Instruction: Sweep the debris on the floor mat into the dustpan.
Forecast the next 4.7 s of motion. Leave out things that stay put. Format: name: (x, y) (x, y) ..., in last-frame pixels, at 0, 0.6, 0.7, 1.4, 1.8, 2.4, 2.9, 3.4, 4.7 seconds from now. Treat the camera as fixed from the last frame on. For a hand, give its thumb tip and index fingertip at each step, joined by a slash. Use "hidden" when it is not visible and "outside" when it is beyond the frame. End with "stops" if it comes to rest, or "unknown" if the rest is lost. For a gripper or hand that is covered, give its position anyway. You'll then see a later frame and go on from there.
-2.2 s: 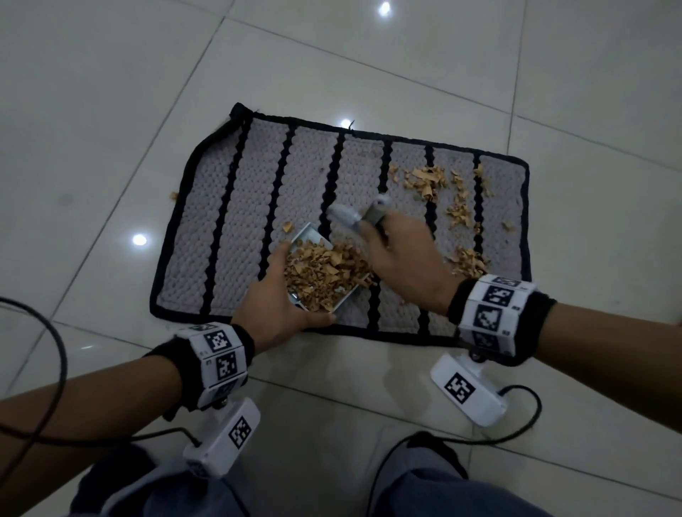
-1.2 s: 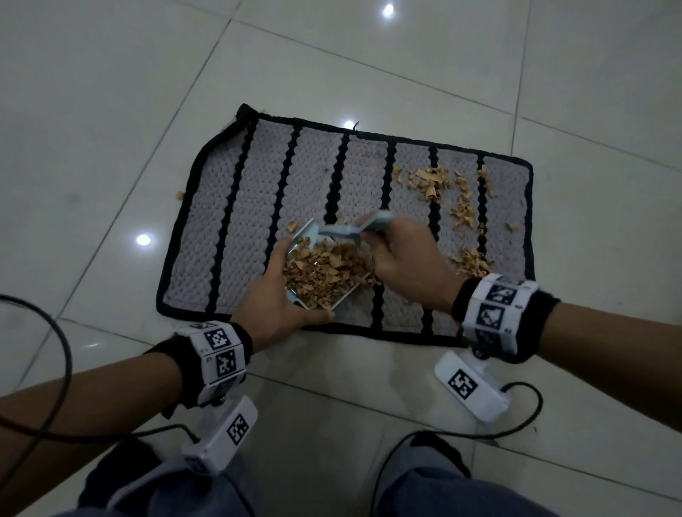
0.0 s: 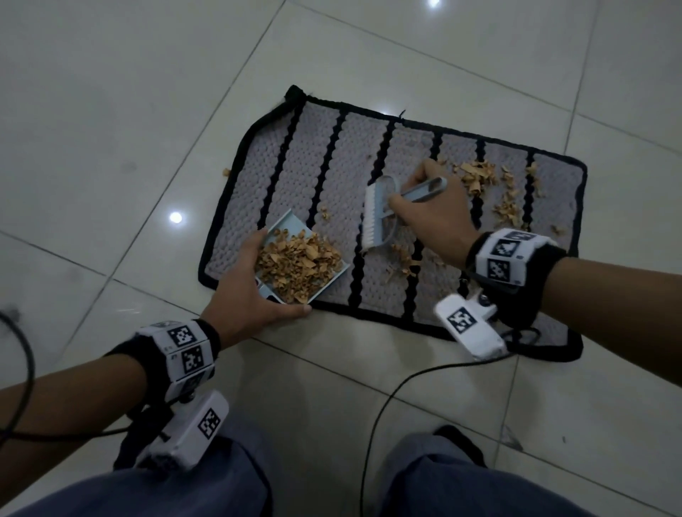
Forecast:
small light blue dustpan: (298, 261) (282, 269) (279, 269) (280, 273) (276, 275) (295, 279) (327, 294) (326, 310) (308, 309)
small light blue hand brush: (390, 207) (329, 190) (330, 198) (345, 198) (362, 222) (373, 228) (401, 237) (396, 244) (389, 276)
brown flaky debris: (298, 265) (282, 273) (279, 274) (280, 278) (276, 280) (295, 285) (326, 298) (327, 314) (307, 314)
left hand: (310, 312)/(273, 230) (293, 321)/(253, 235) (291, 321)/(249, 236) (289, 325)/(253, 238) (284, 330)/(247, 238) (298, 337)/(272, 243) (328, 351)/(304, 256) (329, 370)/(302, 268) (312, 370)/(286, 271)
right hand: (396, 193)/(413, 196) (336, 178)/(353, 183) (337, 188)/(352, 192) (351, 185)/(366, 193) (371, 209)/(385, 214) (380, 214)/(395, 219) (409, 225)/(422, 230) (402, 230)/(416, 230) (384, 262)/(398, 259)

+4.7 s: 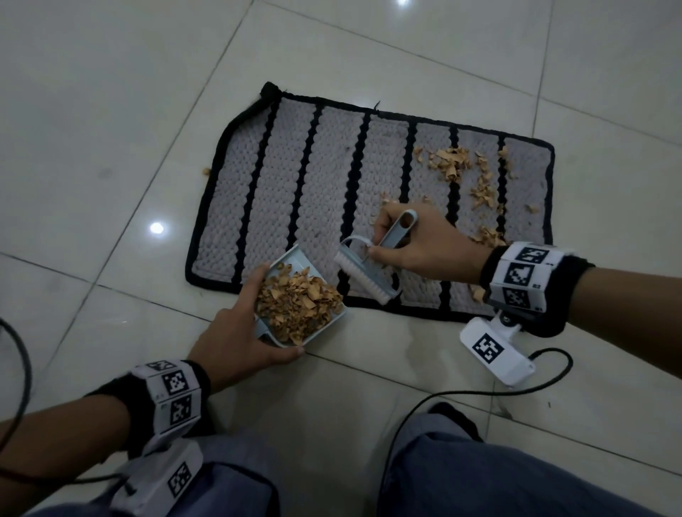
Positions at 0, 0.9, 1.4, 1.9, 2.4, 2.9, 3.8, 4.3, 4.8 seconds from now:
small light blue dustpan: (297, 298) (334, 290) (368, 278) (377, 270) (374, 273) stops
small light blue hand brush: (374, 260) (427, 227) (434, 166) (416, 208) (393, 195) (414, 190) (452, 197) (387, 221) (395, 225)
brown flaky debris: (297, 304) (327, 296) (355, 284) (361, 278) (358, 279) (358, 278) stops
left hand: (305, 357)/(273, 263) (336, 346)/(308, 254) (380, 327)/(345, 249) (388, 315)/(351, 239) (388, 319)/(347, 245) (384, 316)/(345, 242) (375, 315)/(345, 238) stops
right hand: (368, 246)/(381, 243) (433, 211)/(443, 211) (435, 166)/(440, 158) (425, 208)/(423, 205) (409, 192)/(401, 189) (437, 185)/(430, 181) (451, 189)/(453, 198) (392, 218)/(393, 218) (404, 220)/(403, 218)

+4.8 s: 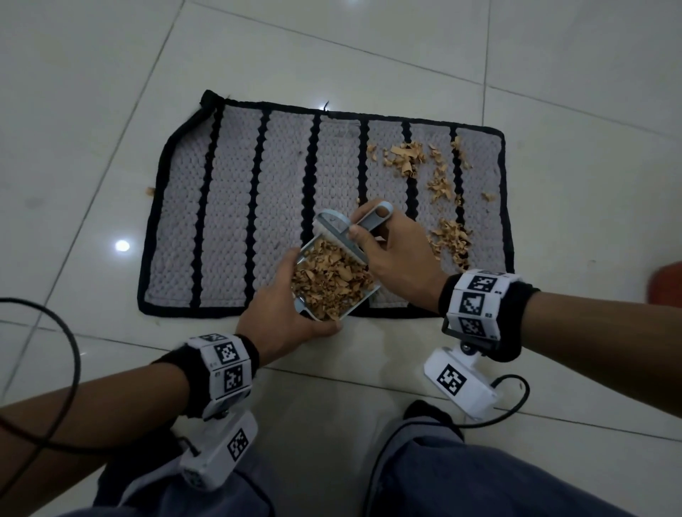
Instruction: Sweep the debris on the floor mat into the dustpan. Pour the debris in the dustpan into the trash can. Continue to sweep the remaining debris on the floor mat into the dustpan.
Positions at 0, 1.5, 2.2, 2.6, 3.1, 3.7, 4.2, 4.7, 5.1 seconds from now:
small light blue dustpan: (331, 278) outside outside outside outside outside outside (337, 200) (215, 268)
small light blue hand brush: (348, 231) outside outside outside outside outside outside (392, 182) (295, 234)
brown flaky debris: (331, 279) outside outside (439, 249) stops
left hand: (343, 325)/(305, 246) outside outside outside outside outside outside (325, 249)/(324, 145) (215, 319)/(186, 234)
right hand: (356, 225)/(355, 223) outside outside outside outside outside outside (405, 169)/(406, 188) (299, 221)/(314, 229)

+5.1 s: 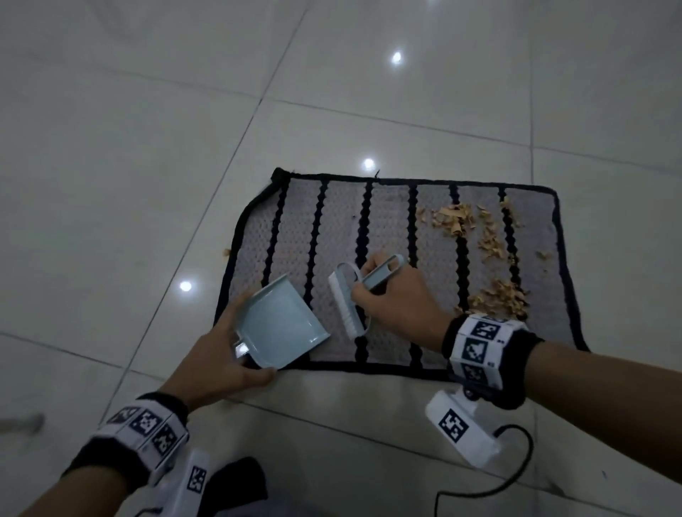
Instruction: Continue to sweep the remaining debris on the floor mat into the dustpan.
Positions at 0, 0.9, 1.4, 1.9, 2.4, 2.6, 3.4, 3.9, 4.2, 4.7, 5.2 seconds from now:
small light blue dustpan: (279, 324) (329, 318) (332, 318) (343, 317) (387, 316) (395, 311) (398, 288) (401, 284) (400, 285) (401, 288) (408, 282)
small light blue hand brush: (354, 295) (389, 277) (381, 269) (412, 269) (459, 264) (451, 266) (457, 226) (465, 177) (457, 181) (487, 238) (464, 168)
brown flaky debris: (492, 267) (492, 267) (492, 267) (492, 267) (492, 267) (492, 267) (514, 301) (510, 282) (506, 289) (519, 295) (507, 296)
left hand: (277, 374)/(257, 293) (326, 364)/(307, 284) (332, 365)/(308, 283) (343, 362)/(317, 280) (387, 364)/(364, 275) (397, 358)/(374, 272) (396, 338)/(374, 252) (396, 334)/(377, 247) (394, 332)/(377, 249) (396, 331)/(376, 250) (400, 324)/(384, 245)
right hand: (358, 283)/(371, 291) (395, 267)/(410, 279) (388, 259)/(396, 271) (414, 261)/(431, 277) (460, 254)/(474, 272) (453, 256)/(468, 270) (480, 224)/(461, 222) (485, 176)/(467, 177) (472, 180)/(457, 180) (505, 233)/(489, 233) (474, 167)/(463, 167)

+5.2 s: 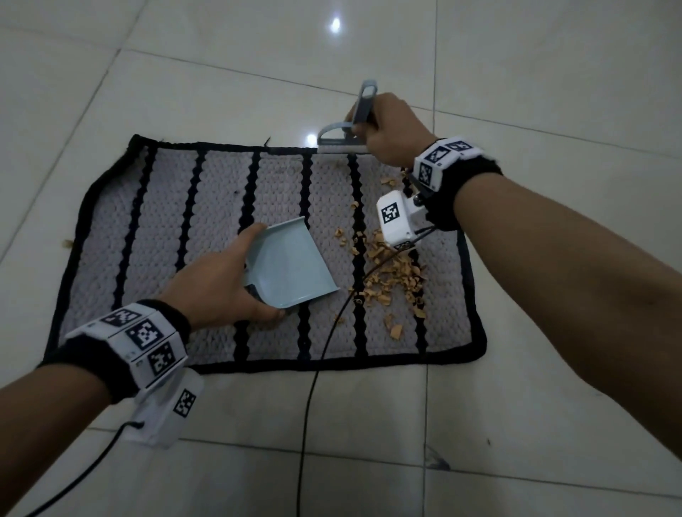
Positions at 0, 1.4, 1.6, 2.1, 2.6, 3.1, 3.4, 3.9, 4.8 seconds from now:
small light blue hand brush: (350, 131) (420, 214) (445, 168) (401, 237) (409, 238) (432, 182) (392, 200) (369, 183) (364, 191)
right hand: (359, 129)/(350, 131) (429, 216)/(419, 211) (448, 170)/(447, 177) (412, 242)/(406, 236) (422, 242)/(412, 244) (435, 188)/(431, 186) (397, 205)/(394, 206) (380, 188)/(369, 180) (387, 193)/(366, 192)

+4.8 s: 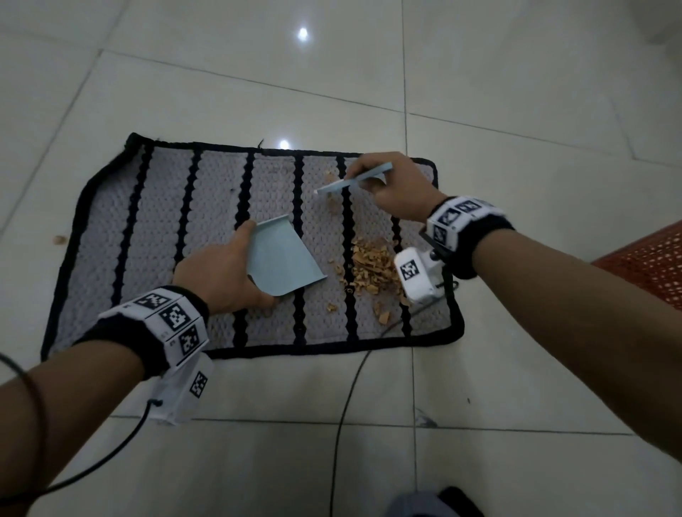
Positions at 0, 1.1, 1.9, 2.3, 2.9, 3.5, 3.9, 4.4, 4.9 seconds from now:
small light blue dustpan: (282, 258) (284, 284) (296, 311) (297, 310) (299, 312) (307, 307) stops
small light blue hand brush: (348, 182) (436, 231) (409, 243) (372, 253) (319, 278) (403, 272) (383, 279) (401, 282) (410, 270)
brown flaky debris: (372, 265) (378, 270) (377, 271) (355, 276) (302, 308) (314, 299) stops
left hand: (276, 298)/(250, 220) (277, 331)/(256, 241) (288, 359)/(270, 272) (291, 356)/(270, 272) (291, 356)/(270, 270) (293, 353)/(276, 269) (292, 353)/(275, 270) (293, 354)/(276, 270) (304, 361)/(276, 268)
right hand: (369, 183)/(351, 183) (446, 218)/(446, 217) (407, 247)/(413, 252) (374, 261)/(371, 261) (324, 280)/(320, 272) (412, 263)/(407, 271) (389, 266)/(390, 274) (407, 265)/(411, 274) (415, 267)/(414, 266)

